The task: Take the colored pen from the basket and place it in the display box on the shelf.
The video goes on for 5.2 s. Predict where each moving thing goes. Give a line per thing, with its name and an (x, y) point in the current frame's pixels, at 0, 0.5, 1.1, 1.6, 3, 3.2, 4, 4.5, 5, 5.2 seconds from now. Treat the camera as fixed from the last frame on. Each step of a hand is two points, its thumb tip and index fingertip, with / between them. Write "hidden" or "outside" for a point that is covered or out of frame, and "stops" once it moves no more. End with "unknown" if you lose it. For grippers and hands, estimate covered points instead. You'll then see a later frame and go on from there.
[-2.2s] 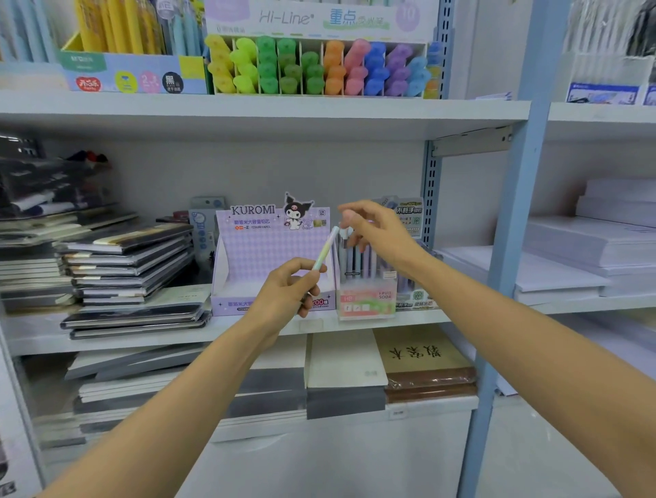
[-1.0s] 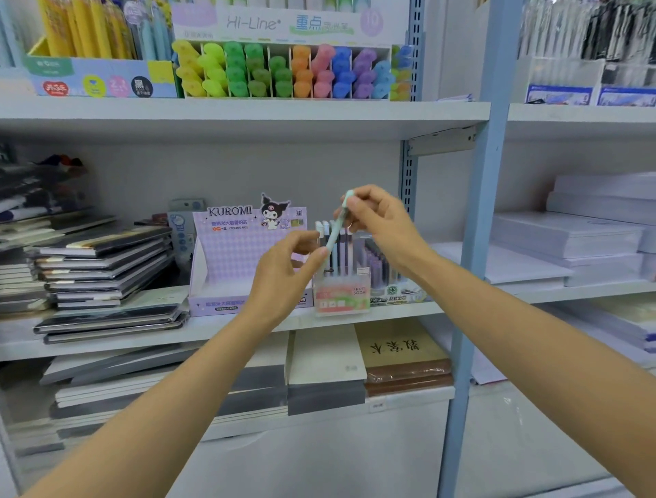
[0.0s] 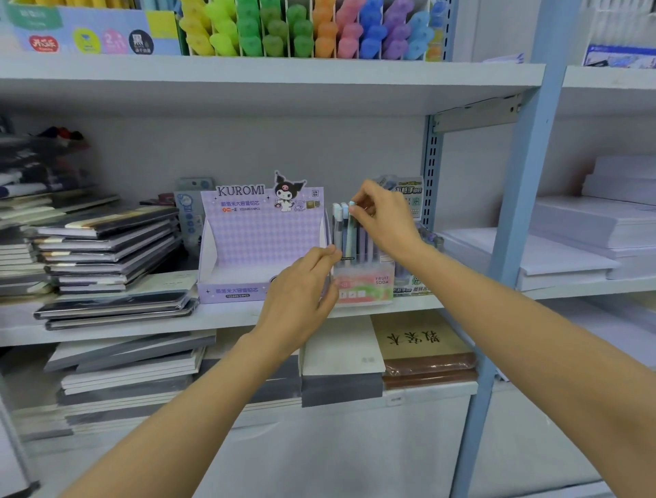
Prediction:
light blue pen: hidden hidden outside outside outside outside outside (345, 368) (374, 218) (367, 230)
blue-purple gradient pen: hidden hidden hidden hidden outside outside outside (301, 389) (300, 269) (305, 265)
pale pink pen: hidden hidden hidden hidden outside outside (323, 495) (313, 368) (312, 252) (319, 248)
pale pink pen: hidden hidden hidden hidden hidden hidden (322, 469) (311, 342) (310, 227) (318, 226)
left hand: (337, 276)/(341, 248) (309, 345)/(320, 324) outside outside outside outside outside (327, 379)/(328, 399) (327, 269)/(330, 283) (328, 269)/(331, 280)
right hand: (352, 206)/(355, 207) (338, 281)/(333, 282) outside outside outside outside (344, 466)/(338, 461) (361, 332)/(358, 318) (393, 188)/(395, 184) (374, 208)/(375, 203)

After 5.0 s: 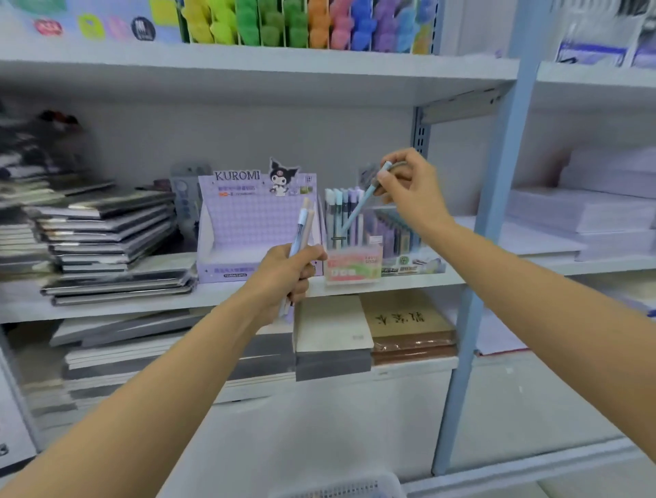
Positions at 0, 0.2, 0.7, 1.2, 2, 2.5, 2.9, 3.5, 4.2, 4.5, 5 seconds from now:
light blue pen: (364, 200) (357, 213) (355, 215) (348, 221) hidden hidden hidden hidden hidden hidden hidden
blue-purple gradient pen: (295, 246) (300, 244) (301, 247) (303, 249) (333, 242) (371, 212) (361, 217) (361, 216) hidden hidden hidden
pale pink pen: (306, 231) (313, 226) (314, 228) (320, 227) (330, 226) (322, 225) (326, 226) (330, 223) (327, 215) (360, 253) (385, 196)
pale pink pen: (304, 207) (312, 208) (316, 209) (318, 213) (313, 219) (303, 221) (309, 222) (308, 220) (258, 191) (314, 199) (329, 206)
left hand: (321, 246)/(323, 260) (322, 247)/(324, 258) (320, 250)/(322, 260) (322, 254)/(319, 263) (320, 239)/(325, 254) (316, 228)/(324, 238) (320, 231)/(328, 239) (324, 232)/(327, 239) (307, 200)/(300, 198) (349, 228)/(343, 222) (322, 219)/(332, 232)
right hand: (382, 173)/(384, 168) (364, 192)/(365, 187) (359, 190)/(360, 186) (350, 199)/(353, 189) (355, 200)/(354, 205) (390, 183)/(389, 183) (368, 186)/(368, 179) (359, 186)/(358, 175) (352, 235)/(346, 233) (350, 199)/(340, 197) (412, 153)/(408, 156)

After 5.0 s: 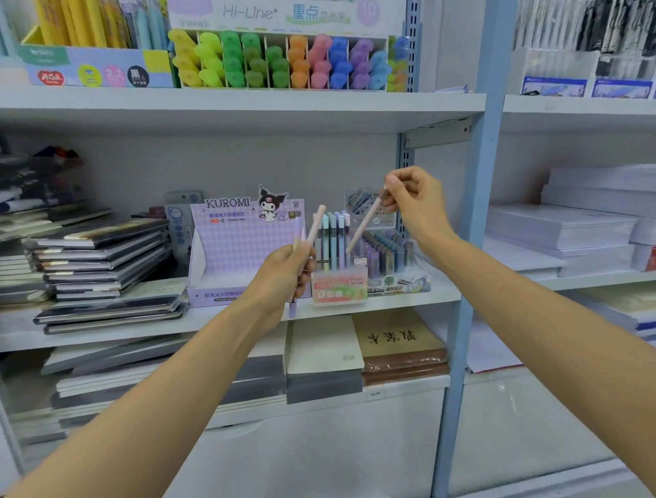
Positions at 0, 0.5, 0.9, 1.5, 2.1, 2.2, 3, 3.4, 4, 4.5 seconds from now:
pale pink pen: (365, 222) (350, 239) (348, 241) (347, 238) (346, 233) (346, 233) hidden hidden hidden hidden
pale pink pen: (313, 232) (308, 240) (309, 243) (316, 245) (300, 250) (305, 262) (337, 233) (332, 230) (320, 244) hidden
purple-yellow gradient pen: hidden (279, 257) (278, 259) (283, 257) (257, 240) (269, 245) (271, 254) (275, 252) (281, 255) (308, 247)
left hand: (306, 244)/(315, 257) (304, 249)/(301, 255) (304, 252)/(300, 257) (312, 255)/(309, 258) (290, 233)/(292, 234) (300, 242)/(302, 244) (278, 251)/(294, 257) (279, 261)/(295, 265) (280, 267)/(292, 269) (294, 264)/(293, 252)
right hand: (390, 181)/(387, 183) (358, 206)/(355, 209) (351, 211)/(352, 209) (330, 225)/(323, 221) (323, 268)/(321, 274) (325, 253)/(320, 253) (348, 194)/(348, 195) (344, 200)/(346, 197) (320, 224)/(321, 218) (328, 230)/(321, 224)

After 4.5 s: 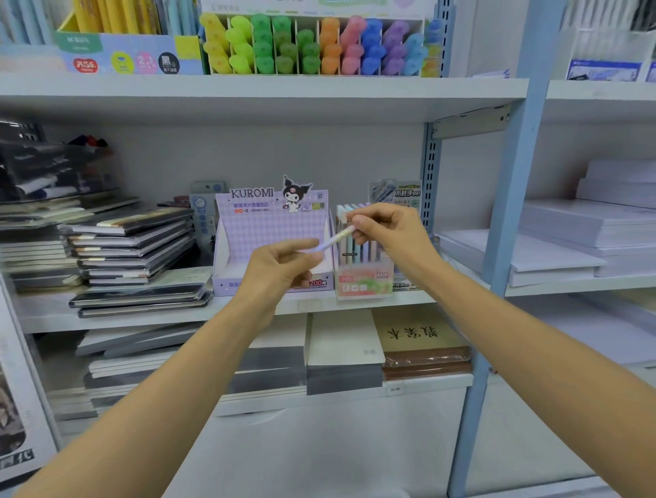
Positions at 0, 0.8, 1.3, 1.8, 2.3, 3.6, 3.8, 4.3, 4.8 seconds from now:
purple-yellow gradient pen: (334, 239) (366, 211) (363, 232) (356, 228) (358, 238) hidden hidden hidden hidden
left hand: (320, 256)/(318, 244) (347, 246)/(345, 225) (339, 291)/(346, 245) (335, 294)/(344, 247) (338, 295)/(345, 247) outside outside outside outside
right hand: (355, 222)/(348, 216) (373, 187)/(375, 182) (369, 212)/(374, 211) (358, 209)/(359, 206) (360, 226)/(360, 213) outside outside outside outside

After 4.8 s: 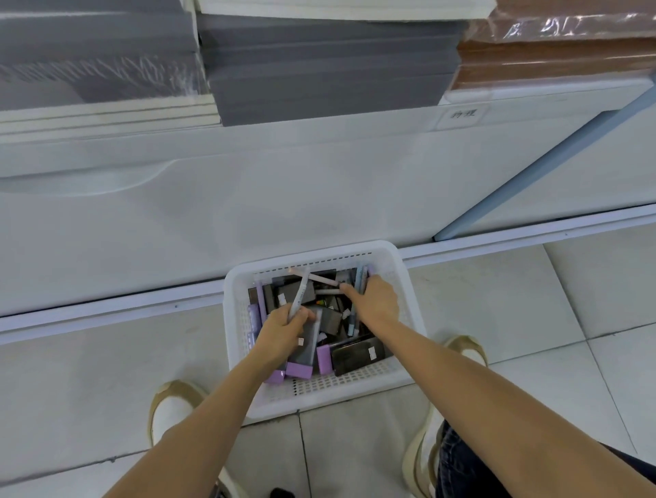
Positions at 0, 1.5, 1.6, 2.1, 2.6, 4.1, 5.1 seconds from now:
pale pink pen: (316, 277) (333, 282) (343, 280) (344, 325) (337, 297) hidden hidden
gray pen: (328, 292) (337, 290) (340, 288) (366, 303) hidden hidden hidden
light blue pen: (357, 282) (277, 287) (280, 285) (323, 288) (291, 291) hidden hidden
gray-white pen: (299, 295) (270, 288) (270, 286) (309, 280) (271, 271) hidden hidden
left hand: (304, 307)/(315, 318) (289, 296)/(288, 312) (290, 291)/(290, 307) (339, 303)/(323, 293) (302, 289)/(296, 306) unknown
right hand: (342, 282)/(355, 286) (348, 298)/(357, 301) (357, 296)/(367, 303) (368, 312)/(388, 329) (372, 279)/(369, 280) unknown

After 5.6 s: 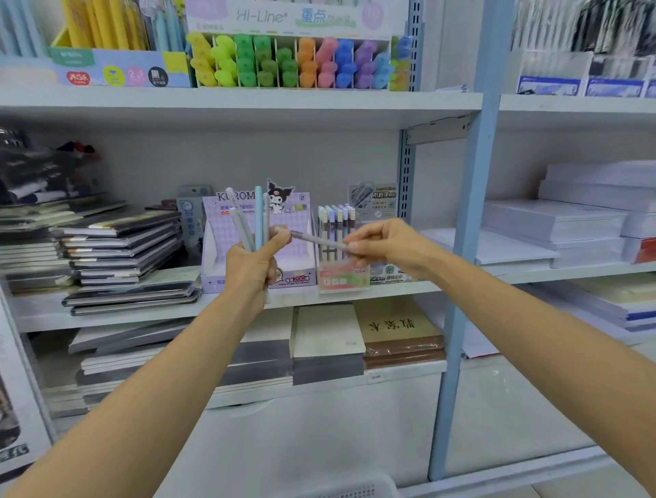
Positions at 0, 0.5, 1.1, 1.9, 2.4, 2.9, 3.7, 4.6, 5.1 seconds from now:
gray pen: (316, 240) (328, 277) (369, 210) (348, 234) hidden hidden hidden hidden hidden
gray pen: hidden hidden (322, 237) (321, 247) (323, 254) (335, 232) (352, 285) (359, 230) (353, 236)
light blue pen: (259, 220) (301, 226) (315, 228) (313, 234) (314, 232) (274, 230) (323, 239) (318, 236) (314, 240)
gray-white pen: (241, 226) (283, 229) (289, 230) (286, 238) (292, 237) (267, 226) (316, 242) (301, 245) (294, 246)
left hand: (290, 232)/(284, 235) (323, 244)/(316, 250) (309, 238)/(317, 247) (306, 245)/(313, 246) (308, 242)/(313, 242) (304, 232)/(299, 240) (344, 254)/(339, 263) (314, 244)/(325, 258) (309, 244)/(322, 257)
right hand: (350, 249)/(344, 244) (331, 226)/(324, 233) (392, 172)/(390, 175) (347, 210)/(349, 211) (336, 229)/(333, 230) (364, 227)/(362, 228) (338, 236)/(329, 238) (365, 204)/(365, 206) (357, 211)/(359, 205)

